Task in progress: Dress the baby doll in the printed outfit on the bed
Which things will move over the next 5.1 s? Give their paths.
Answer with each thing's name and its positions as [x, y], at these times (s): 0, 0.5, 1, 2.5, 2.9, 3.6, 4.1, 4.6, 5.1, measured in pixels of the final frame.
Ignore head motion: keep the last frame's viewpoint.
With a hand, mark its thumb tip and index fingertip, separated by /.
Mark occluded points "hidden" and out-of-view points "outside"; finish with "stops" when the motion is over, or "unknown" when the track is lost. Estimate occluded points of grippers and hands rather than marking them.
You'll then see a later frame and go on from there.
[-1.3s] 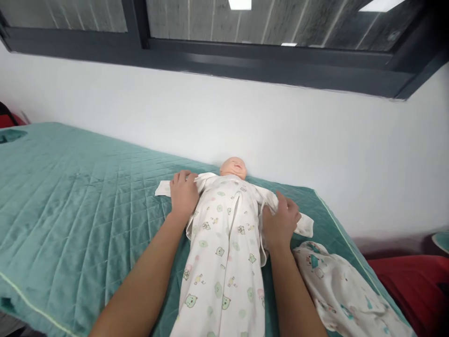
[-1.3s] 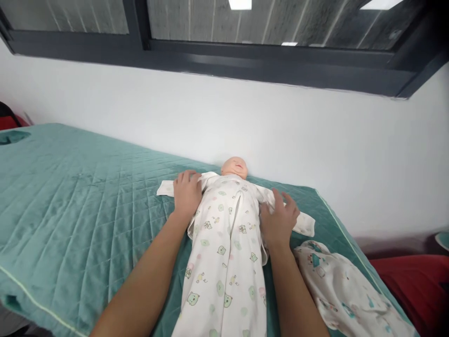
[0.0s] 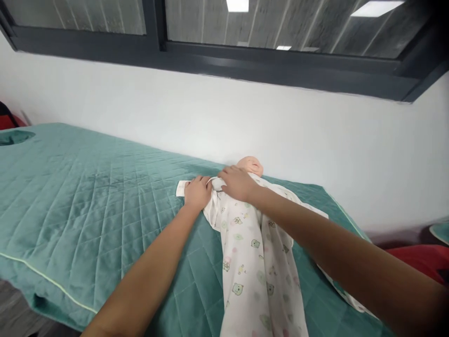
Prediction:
baby doll: [247, 198] [249, 198] [262, 201] [256, 200] [251, 200] [250, 196] [237, 191] [234, 191] [232, 187]
white baby shirt with green bear print: [214, 208] [216, 210] [223, 212] [221, 214] [222, 211] [300, 220] [305, 231] [307, 231] [303, 229]
left hand: [210, 182]/[211, 179] [205, 182]/[209, 178] [199, 190]/[204, 188] [212, 188]/[212, 179] [205, 187]/[206, 178] [234, 190]/[236, 183] [293, 206]/[290, 201] [289, 204]/[289, 200] [281, 203]/[283, 199]
right hand: [224, 186]/[221, 180] [216, 188]/[214, 181] [234, 182]/[229, 178] [279, 183]/[275, 179] [292, 195]/[284, 186] [300, 199]/[294, 200] [301, 203]/[294, 199] [304, 204]/[296, 196] [305, 206]/[296, 201]

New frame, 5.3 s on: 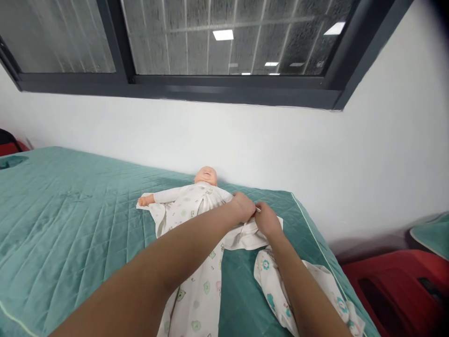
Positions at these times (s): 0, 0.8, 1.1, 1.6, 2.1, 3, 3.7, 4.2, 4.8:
white baby pants with green bear print: [200, 286] [200, 286] [200, 286] [200, 286] [200, 286] [160, 246] [162, 256] [165, 264] [156, 296]
left hand: [248, 217]/[248, 212] [246, 206]/[245, 205] [246, 205]/[246, 204] [246, 209]/[246, 202] [195, 190]/[196, 183] [193, 196]/[193, 187] [190, 202]/[191, 206] [192, 204]/[186, 210] [167, 233]/[166, 235]
right hand: [258, 210]/[253, 207] [259, 216]/[250, 207] [259, 217]/[251, 208] [267, 212]/[259, 202] [244, 209]/[244, 201] [223, 207]/[224, 195] [194, 210]/[198, 199] [202, 213]/[205, 220] [204, 215]/[208, 223]

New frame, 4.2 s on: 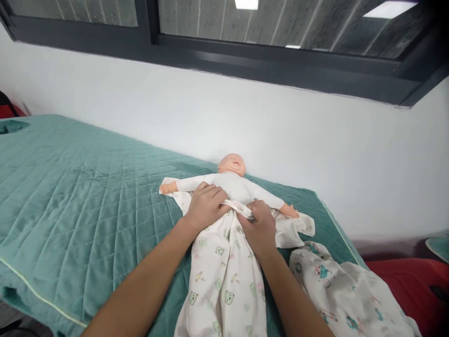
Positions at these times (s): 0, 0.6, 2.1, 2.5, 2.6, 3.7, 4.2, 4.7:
white baby pants with green bear print: [224, 270] [223, 276] [221, 262] [224, 267] [223, 267] [220, 288] [215, 327] outside
left hand: [230, 199]/[221, 204] [204, 228]/[199, 229] [211, 208]/[214, 205] [210, 244]/[208, 249] [209, 240]/[209, 243] outside/[203, 299] outside unknown
right hand: [241, 210]/[245, 217] [243, 212]/[246, 221] [245, 231]/[253, 235] [254, 237]/[255, 243] [253, 239]/[254, 244] outside outside unknown

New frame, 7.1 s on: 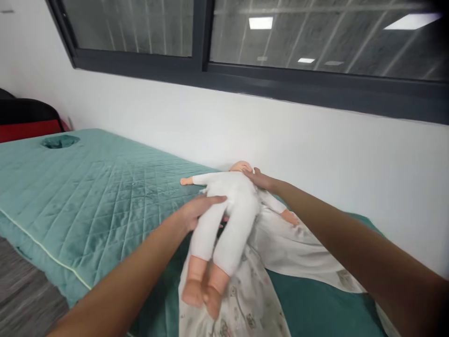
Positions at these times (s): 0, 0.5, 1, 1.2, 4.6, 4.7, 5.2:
baby doll: [233, 194] [204, 189] [179, 184] stops
white baby shirt with green bear print: [288, 245] [288, 245] [296, 261] [300, 270] hidden hidden hidden
white baby pants with green bear print: [235, 304] [235, 304] [229, 300] [236, 293] hidden hidden hidden

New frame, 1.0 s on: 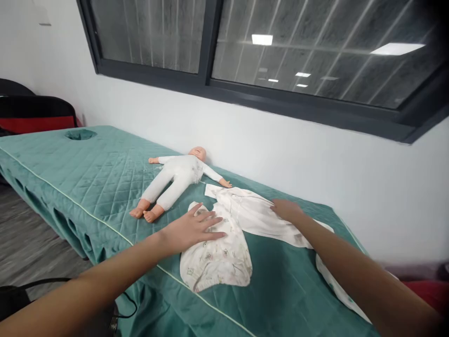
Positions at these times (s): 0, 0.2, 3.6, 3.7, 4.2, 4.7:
white baby shirt with green bear print: [302, 240] [272, 223] hidden hidden hidden hidden
white baby shirt with teal print: [337, 286] [337, 286] [337, 286] [337, 286] [340, 281] [320, 262]
left hand: [204, 233]/[226, 235] [225, 246]/[238, 247] unknown

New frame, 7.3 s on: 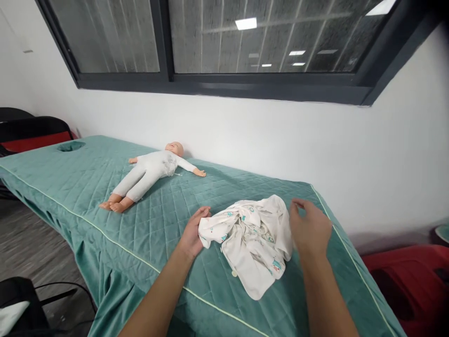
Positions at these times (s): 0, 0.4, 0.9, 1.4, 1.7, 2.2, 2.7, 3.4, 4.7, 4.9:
white baby shirt with teal print: [267, 234] [267, 234] [267, 234] [267, 234] [267, 234] [267, 234] [267, 234] [267, 234] [256, 246] [255, 244]
white baby pants with teal print: [226, 226] [234, 237] [252, 255] [233, 263] [233, 257] [240, 264] [293, 240] [332, 231] [313, 234] [309, 232]
left hand: [210, 210]/[209, 209] [227, 243]/[232, 244] [234, 241]/[238, 222] [232, 241]/[231, 236] [225, 227]/[222, 230] [240, 227]/[248, 214] [222, 149]/[219, 150] [346, 246]/[317, 206] [233, 222]/[227, 212] [229, 222]/[227, 214]
right hand: [285, 205]/[283, 201] [249, 225]/[245, 214] [285, 224]/[270, 218] [244, 251]/[239, 225] [249, 237]/[244, 229] [261, 213]/[256, 217] [429, 165]/[447, 178] unknown

